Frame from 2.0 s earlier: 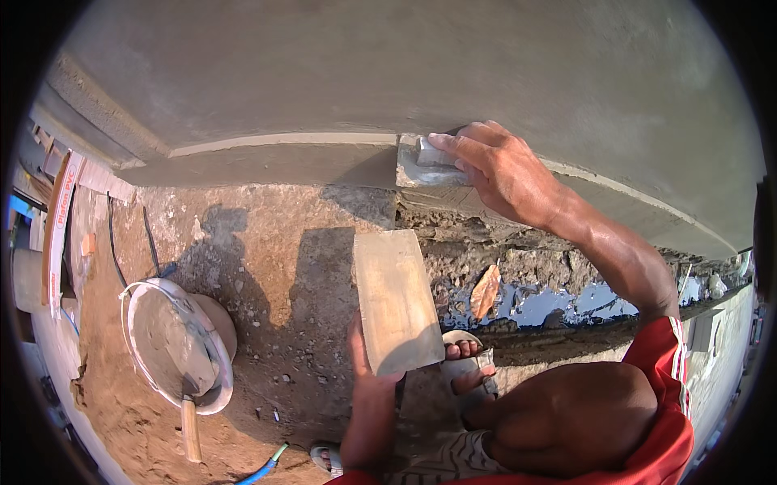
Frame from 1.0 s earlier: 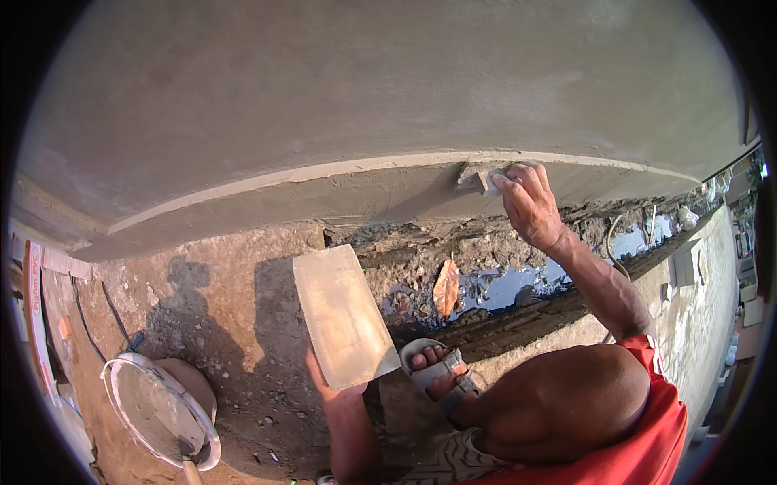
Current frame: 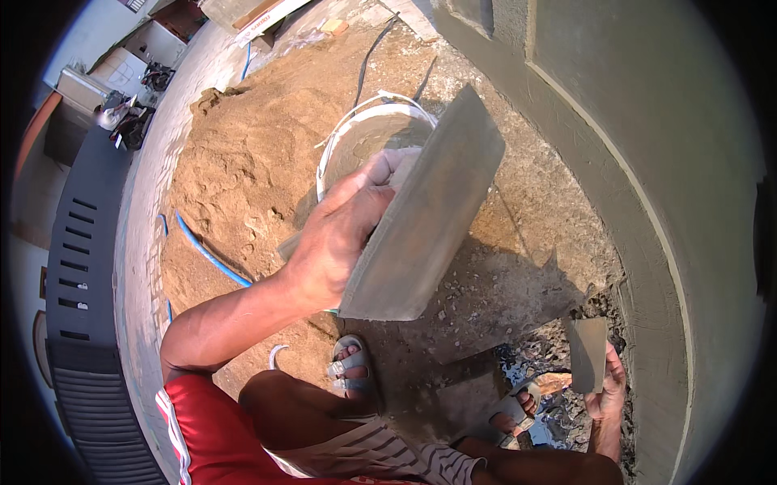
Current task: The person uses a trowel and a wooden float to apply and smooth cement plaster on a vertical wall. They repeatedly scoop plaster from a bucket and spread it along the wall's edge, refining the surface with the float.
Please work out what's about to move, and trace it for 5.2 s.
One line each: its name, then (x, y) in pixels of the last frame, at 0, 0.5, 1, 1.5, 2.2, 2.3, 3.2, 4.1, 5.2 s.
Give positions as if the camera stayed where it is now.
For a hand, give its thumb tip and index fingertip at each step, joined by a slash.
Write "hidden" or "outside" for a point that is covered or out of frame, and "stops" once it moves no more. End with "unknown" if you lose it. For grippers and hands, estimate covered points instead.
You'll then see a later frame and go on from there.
large wooden float: (427, 212) (267, 239) (257, 218) (291, 170) (304, 176) (304, 176) (288, 176) (548, 283) (547, 308)
small plastering trowel: (588, 354) (519, 220) (421, 160) (409, 161) (397, 157) (391, 158) (414, 172) (634, 431) (669, 353)
left hand: (383, 181)/(423, 165) (237, 246)/(258, 226) (231, 225)/(249, 206) (279, 173)/(292, 156) (294, 180)/(309, 163) (294, 181)/(309, 164) (267, 183)/(281, 167) (542, 273)/(550, 266) (535, 273)/(549, 296)
right hand: (603, 368)/(599, 337) (526, 211)/(522, 188) (430, 157)/(428, 144) (420, 166)/(422, 158) (405, 166)/(407, 157) (401, 166)/(405, 159) (437, 180)/(412, 175) (624, 447)/(633, 427) (649, 365)/(670, 371)

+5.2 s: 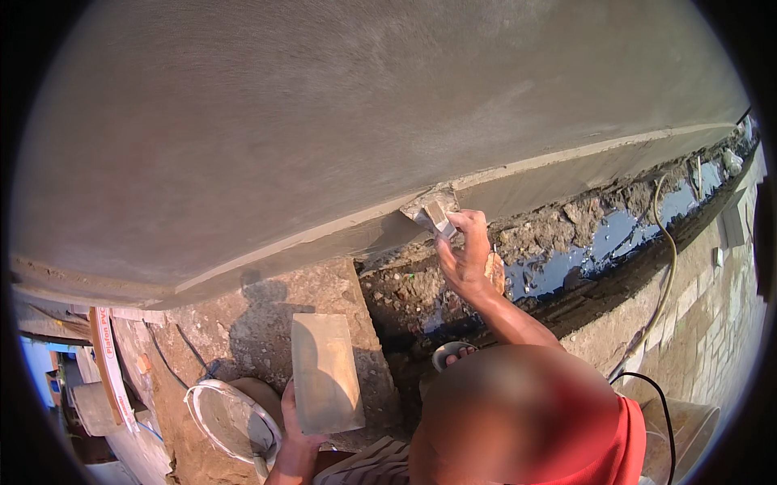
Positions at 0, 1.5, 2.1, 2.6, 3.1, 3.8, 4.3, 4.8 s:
large wooden float: (327, 372) (358, 354) (360, 356) (366, 349) (369, 349) (369, 347) (353, 356) (336, 378)
small plastering trowel: (433, 211) (587, 172) (449, 203) (597, 167) (454, 204) (580, 174) (519, 197) (394, 237)
left hand: (292, 380)/(313, 373) (320, 355)/(349, 339) (333, 359)/(353, 340) (330, 350)/(356, 339) (337, 347)/(360, 338) (337, 348)/(356, 338) (322, 358)/(342, 345) (307, 383)/(324, 363)
right hand: (445, 238)/(452, 214) (606, 179)/(590, 156) (483, 196)/(450, 187) (620, 166)/(602, 151) (489, 195)/(457, 184) (602, 168)/(587, 153) (517, 212)/(522, 194) (401, 256)/(402, 232)

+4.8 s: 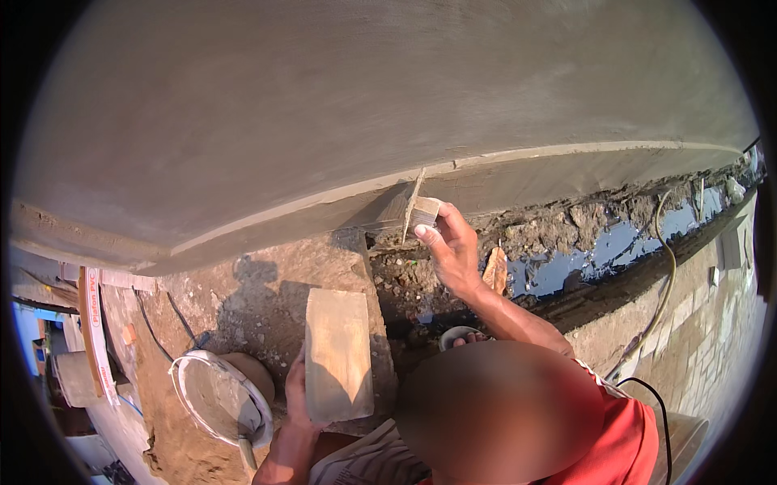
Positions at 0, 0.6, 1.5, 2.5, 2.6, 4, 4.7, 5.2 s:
large wooden float: (339, 355) (338, 366) (347, 360) (350, 349) (351, 349) (352, 356) (325, 382) (316, 377)
small plastering trowel: (416, 209) (416, 200) (471, 179) (534, 171) (548, 170) (571, 194) (372, 205) (485, 219)
left hand: (308, 359)/(327, 338) (310, 376)/(322, 344) (319, 368)/(335, 337) (316, 353)/(338, 334) (318, 352)/(341, 333) (311, 361)/(337, 334) (289, 386)/(306, 366) (280, 381)/(300, 368)
right hand: (422, 228)/(425, 204) (420, 220)/(429, 199) (501, 171)/(478, 153) (563, 168)/(546, 154) (576, 167)/(560, 152) (575, 208)/(577, 188) (380, 225)/(386, 204) (503, 237)/(483, 203)

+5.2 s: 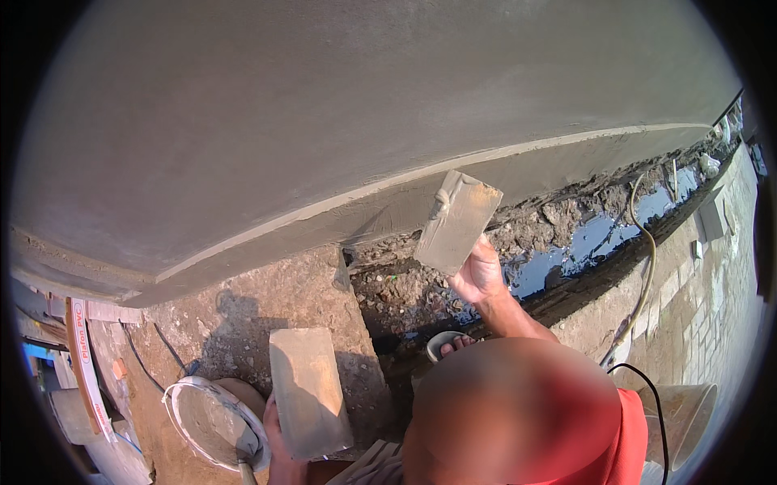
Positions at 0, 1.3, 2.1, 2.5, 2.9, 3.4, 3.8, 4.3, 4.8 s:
large wooden float: (310, 392) (333, 354) (353, 343) (357, 344) (357, 343) (354, 340) (349, 341) (338, 350) (326, 364)
small plastering trowel: (458, 222) (562, 181) (600, 152) (496, 168) (491, 171) (590, 151) (613, 163) (547, 168) (390, 221)
left hand: (273, 398)/(292, 384) (302, 356)/(322, 340) (314, 343)/(339, 334) (322, 345)/(344, 331) (323, 344)/(342, 329) (314, 340)/(340, 330) (314, 339)/(334, 330) (302, 349)/(328, 336) (291, 365)/(313, 347)
right hand: (476, 237)/(454, 208) (580, 192)/(574, 167) (615, 155)/(602, 136) (524, 161)/(500, 147) (518, 162)/(496, 150) (608, 149)/(594, 135) (623, 173)/(620, 159) (549, 181)/(557, 169) (409, 235)/(410, 214)

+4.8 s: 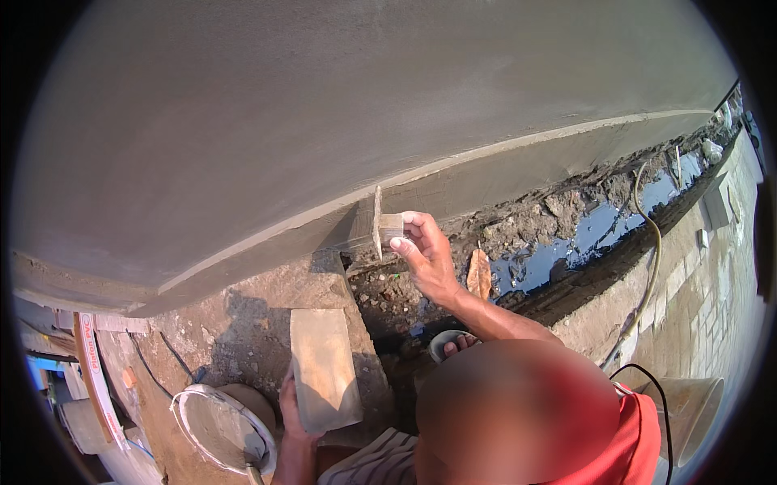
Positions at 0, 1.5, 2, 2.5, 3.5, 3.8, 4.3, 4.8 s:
large wooden float: (324, 370) (319, 399) (315, 401) (311, 400) (314, 398) (317, 402) (317, 399) (326, 384)
small plastering trowel: (381, 224) (346, 217) (460, 185) (303, 234) (352, 221) (363, 244) (377, 244) (426, 222)
left hand: (289, 372)/(311, 353) (295, 412)/(305, 378) (294, 412)/(302, 379) (280, 411)/(292, 376) (287, 409)/(294, 374) (289, 417)/(296, 378) (290, 413)/(294, 380) (290, 395)/(300, 368)
right hand: (401, 238)/(402, 217) (375, 205)/(350, 192) (480, 184)/(457, 163) (330, 221)/(307, 216) (382, 234)/(362, 227) (388, 254)/(366, 248) (410, 251)/(387, 246) (446, 234)/(428, 226)

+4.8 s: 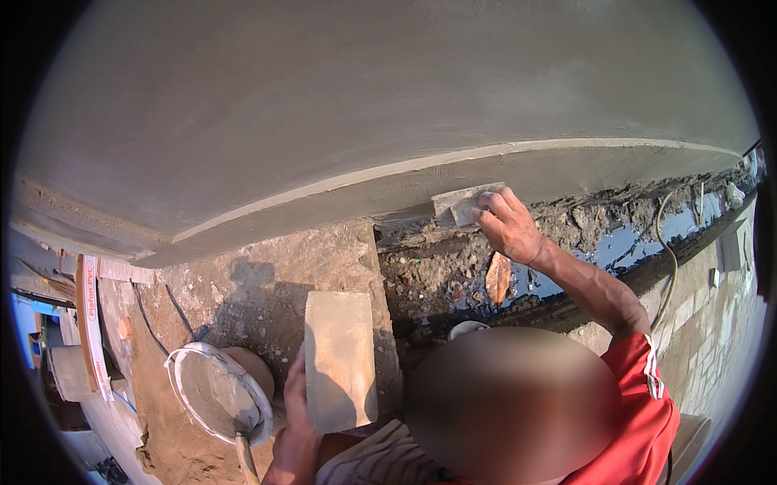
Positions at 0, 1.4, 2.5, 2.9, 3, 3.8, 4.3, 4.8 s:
large wooden float: (340, 360) (399, 331) (391, 316) (388, 322) (390, 322) hidden hidden hidden
small plastering trowel: (464, 205) (604, 214) (565, 183) (656, 169) (653, 168) (623, 212) (614, 200) (633, 162)
left hand: (301, 368)/(314, 341) (366, 324)/(390, 321) (360, 316)/(384, 315) (363, 320)/(386, 319) (365, 320)/(387, 318) unknown
right hand: (482, 220)/(466, 209) (612, 222)/(604, 204) (579, 196)/(585, 182) (653, 178)/(659, 172) (648, 176)/(654, 169) (626, 222)/(623, 211) (616, 204)/(617, 199) (637, 166)/(639, 163)

